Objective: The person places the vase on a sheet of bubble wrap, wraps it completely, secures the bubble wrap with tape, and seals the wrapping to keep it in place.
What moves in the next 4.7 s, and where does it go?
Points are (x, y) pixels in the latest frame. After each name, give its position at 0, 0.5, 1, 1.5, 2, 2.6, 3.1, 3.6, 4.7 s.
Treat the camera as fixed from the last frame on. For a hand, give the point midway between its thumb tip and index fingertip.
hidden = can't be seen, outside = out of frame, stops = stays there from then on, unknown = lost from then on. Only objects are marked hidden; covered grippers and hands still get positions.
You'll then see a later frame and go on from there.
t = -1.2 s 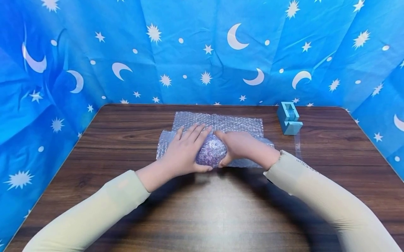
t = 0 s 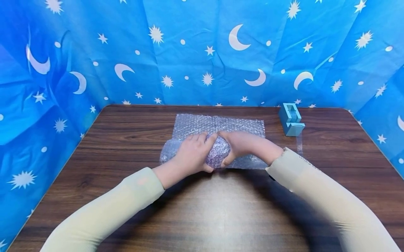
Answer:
left hand: (207, 151) (208, 155) (208, 155) (209, 155) (209, 155) (210, 149) (210, 147) (209, 147) (208, 140)
right hand: (210, 148) (211, 153) (212, 154) (213, 158) (213, 153) (215, 147) (215, 144) (209, 152) (209, 145)

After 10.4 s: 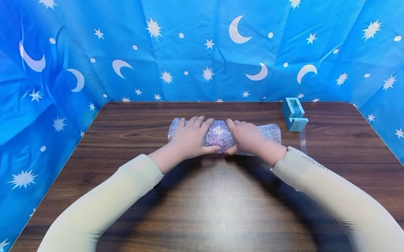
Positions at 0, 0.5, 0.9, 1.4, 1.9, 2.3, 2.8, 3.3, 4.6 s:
left hand: (207, 132) (214, 137) (213, 135) (211, 134) (211, 137) (210, 141) (210, 141) (211, 138) (212, 134)

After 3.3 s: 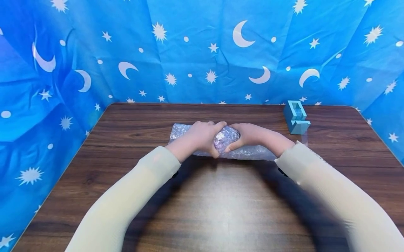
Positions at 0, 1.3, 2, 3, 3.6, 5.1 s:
left hand: (214, 139) (214, 135) (213, 131) (213, 130) (215, 130) (212, 134)

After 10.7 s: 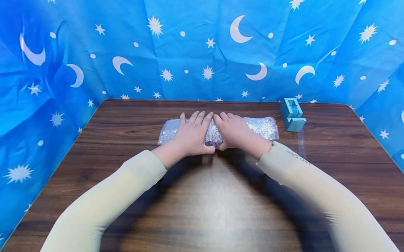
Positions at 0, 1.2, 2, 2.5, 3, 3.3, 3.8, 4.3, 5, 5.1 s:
vase in clear bubble wrap: (215, 132) (217, 130) (218, 128) (217, 136) (218, 138) (220, 138) (222, 137) (224, 134) (221, 136) (221, 137)
left hand: (205, 130) (207, 130) (210, 128) (209, 135) (210, 137) (209, 137) (211, 136) (213, 134) (216, 137) (217, 135)
right hand: (208, 132) (209, 126) (210, 127) (208, 135) (210, 138) (208, 134) (215, 133) (219, 130) (216, 122) (214, 121)

